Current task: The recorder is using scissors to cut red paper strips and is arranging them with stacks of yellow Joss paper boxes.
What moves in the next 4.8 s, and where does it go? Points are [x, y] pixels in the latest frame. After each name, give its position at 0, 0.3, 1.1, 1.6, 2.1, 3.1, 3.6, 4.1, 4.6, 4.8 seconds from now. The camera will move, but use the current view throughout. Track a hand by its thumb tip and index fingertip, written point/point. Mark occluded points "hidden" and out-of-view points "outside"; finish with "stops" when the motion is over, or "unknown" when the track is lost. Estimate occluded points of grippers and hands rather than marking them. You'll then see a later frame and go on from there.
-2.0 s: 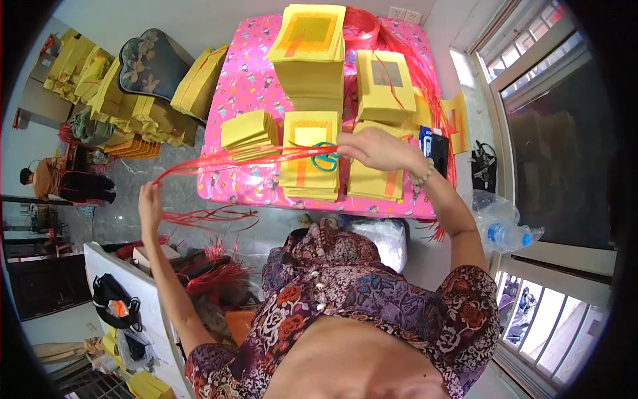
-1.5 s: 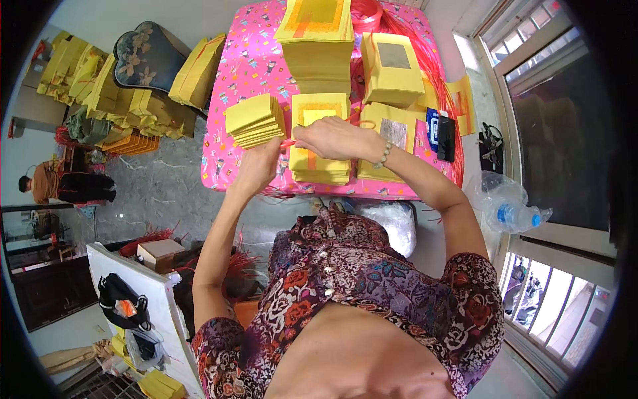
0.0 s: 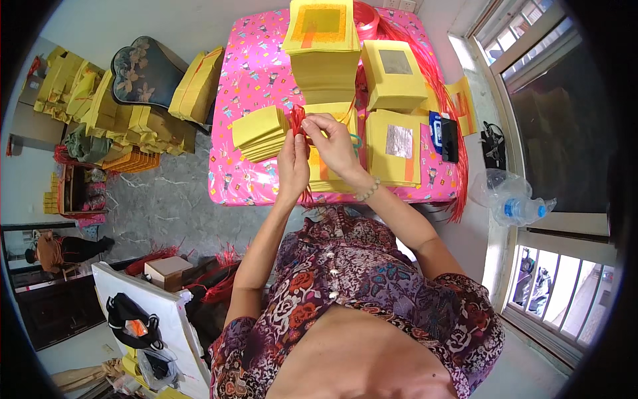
bundle of long red strips: [297, 128] [294, 127] [274, 183] [284, 180] [275, 183] [280, 168] [299, 153] [290, 129] [274, 117] [258, 146]
left hand: [299, 135]/[308, 135] [293, 133]/[301, 134] [137, 236]/[143, 244] [279, 184]/[269, 159] [230, 212]/[229, 205] [253, 186]/[253, 180] [304, 162]/[297, 152] [287, 141]/[293, 141] [280, 125]/[287, 130] [197, 101]/[216, 110]
right hand: [307, 125]/[303, 122] [304, 128]/[295, 125] [380, 148]/[394, 157] [290, 183]/[301, 181] [340, 147]/[355, 152] [327, 154]/[334, 151] [304, 156]/[312, 152] [314, 112]/[309, 119] [300, 115]/[281, 115] [272, 157]/[271, 183]

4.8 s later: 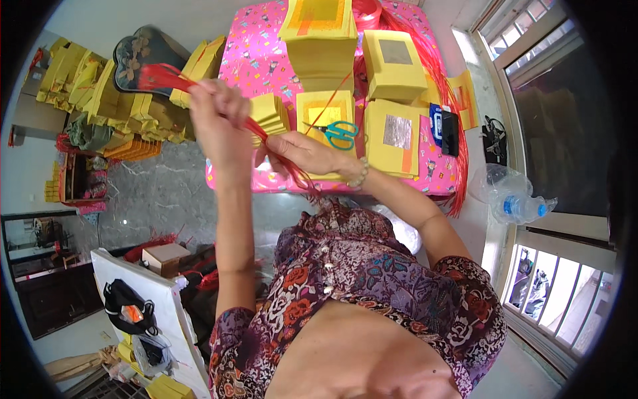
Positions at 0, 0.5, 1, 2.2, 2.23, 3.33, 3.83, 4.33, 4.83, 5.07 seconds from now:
bundle of long red strips: [255, 130] [246, 141] [293, 148] [272, 136] [276, 135] [277, 120] [285, 106] [234, 148] [285, 153] [289, 153]
left hand: [195, 83]/[214, 92] [88, 196]/[98, 208] [183, 174]/[163, 171] [269, 143]/[264, 113] [273, 142]/[270, 114] [278, 127]/[281, 129] [287, 112]/[292, 111] [114, 148]/[123, 161] [198, 172]/[181, 163] [289, 153]/[282, 124]
right hand: [269, 141]/[268, 167] [336, 125]/[350, 128] [337, 126]/[353, 133] [295, 130]/[304, 124] [291, 131]/[300, 126] [315, 106]/[316, 101] [291, 107]/[288, 105] [299, 151]/[308, 160] [323, 131]/[337, 136] [287, 150]/[300, 149]

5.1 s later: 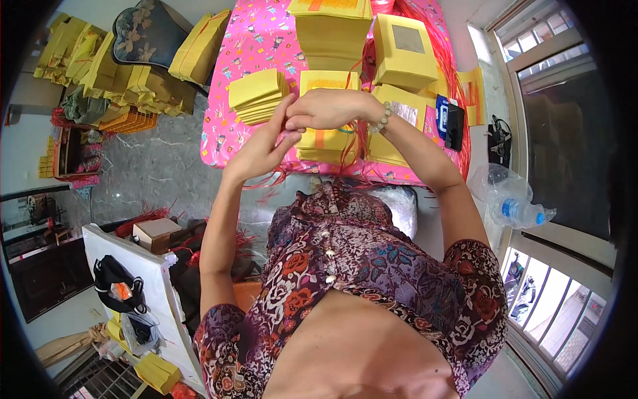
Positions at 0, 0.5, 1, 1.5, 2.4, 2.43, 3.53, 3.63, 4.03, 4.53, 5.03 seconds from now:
bundle of long red strips: [294, 130] [253, 119] [287, 126] [271, 120] [273, 110] [271, 107] [223, 141] [241, 138] [290, 132] [286, 139] [250, 134]
left hand: [294, 130]/[289, 100] [188, 151]/[190, 144] [283, 129]/[280, 101] [241, 136]/[243, 128] [277, 118]/[279, 116] [273, 115]/[276, 116] [99, 141]/[112, 154] [99, 168]/[109, 181] [171, 172]/[159, 175] [282, 148]/[281, 133] [195, 167]/[190, 163]
right hand: [292, 127]/[305, 127] [361, 104]/[369, 111] [304, 125]/[311, 120] [328, 117]/[337, 112] [310, 101]/[313, 95] [311, 96]/[313, 89] [296, 139]/[308, 154] [329, 127]/[343, 140] [340, 106]/[357, 120] [304, 135]/[315, 142] [353, 117]/[360, 120]

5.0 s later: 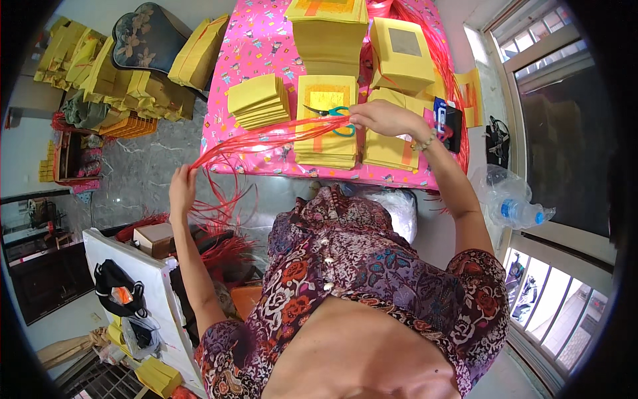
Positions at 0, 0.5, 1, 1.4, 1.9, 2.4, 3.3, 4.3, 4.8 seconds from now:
bundle of long red strips: [249, 140] [291, 136] [274, 131] [304, 122] [284, 96] [286, 86] [288, 124] [252, 131] [289, 129]
left hand: [195, 172]/[190, 168] [285, 142]/[282, 138] [258, 147]/[254, 135] [304, 131]/[300, 106] [286, 105]/[290, 107] [293, 98]/[301, 90] [175, 150]/[170, 151] [179, 158]/[177, 153] [265, 140]/[268, 131]
right hand: [350, 121]/[357, 124] [304, 138]/[308, 133] [327, 125]/[335, 120] [309, 128]/[312, 122] [321, 84]/[313, 82] [295, 82]/[294, 83] [340, 115]/[348, 121] [359, 116]/[366, 118] [316, 132]/[323, 128]

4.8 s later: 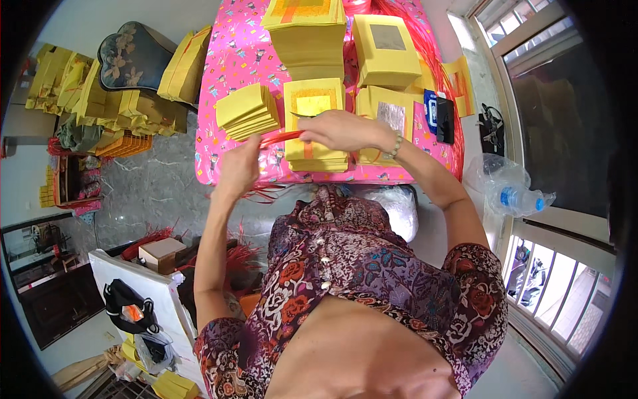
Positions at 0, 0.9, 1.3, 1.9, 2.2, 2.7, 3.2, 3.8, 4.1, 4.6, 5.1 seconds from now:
bundle of long red strips: [277, 139] [292, 139] [299, 142] [294, 118] [300, 116] [243, 150] [278, 163] [287, 167] [246, 152] [282, 145] [265, 148]
left hand: [255, 152]/[257, 143] [285, 149]/[282, 143] [305, 145]/[304, 142] [294, 130]/[300, 128] [302, 131]/[307, 128] [165, 126]/[184, 133] [141, 208]/[148, 208] [294, 172]/[288, 149] [190, 179]/[188, 172] [284, 152]/[281, 134] [240, 163]/[240, 153]
right hand: [304, 140]/[310, 134] [310, 141]/[316, 133] [307, 148]/[317, 139] [302, 104]/[295, 100] [305, 97]/[296, 95] [275, 158]/[278, 183] [365, 129]/[378, 136] [296, 167]/[303, 168] [352, 135]/[356, 140] [291, 149]/[298, 141] [328, 139]/[338, 134]

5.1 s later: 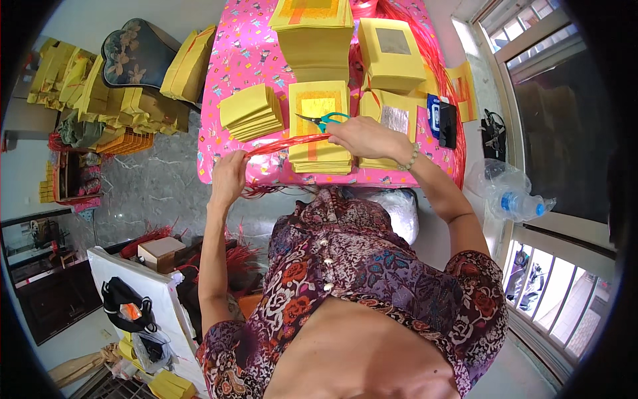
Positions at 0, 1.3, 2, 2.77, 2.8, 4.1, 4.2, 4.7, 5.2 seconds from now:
bundle of long red strips: [269, 149] [302, 108] [251, 159] [303, 165] [303, 164] [286, 155] [280, 156] [289, 160] [291, 138]
left hand: [244, 163]/[244, 153] [304, 119]/[306, 116] [154, 131]/[171, 138] [209, 170]/[195, 165] [229, 159]/[211, 147] [278, 161]/[277, 152] [259, 165]/[259, 159] [295, 171]/[278, 128] [286, 147]/[284, 138]
right hand: [333, 141]/[343, 137] [311, 101]/[298, 96] [291, 156]/[299, 199] [327, 149]/[340, 156] [320, 154]/[332, 158] [297, 158]/[301, 151] [312, 158]/[317, 153] [320, 150]/[325, 144] [318, 127]/[326, 123]

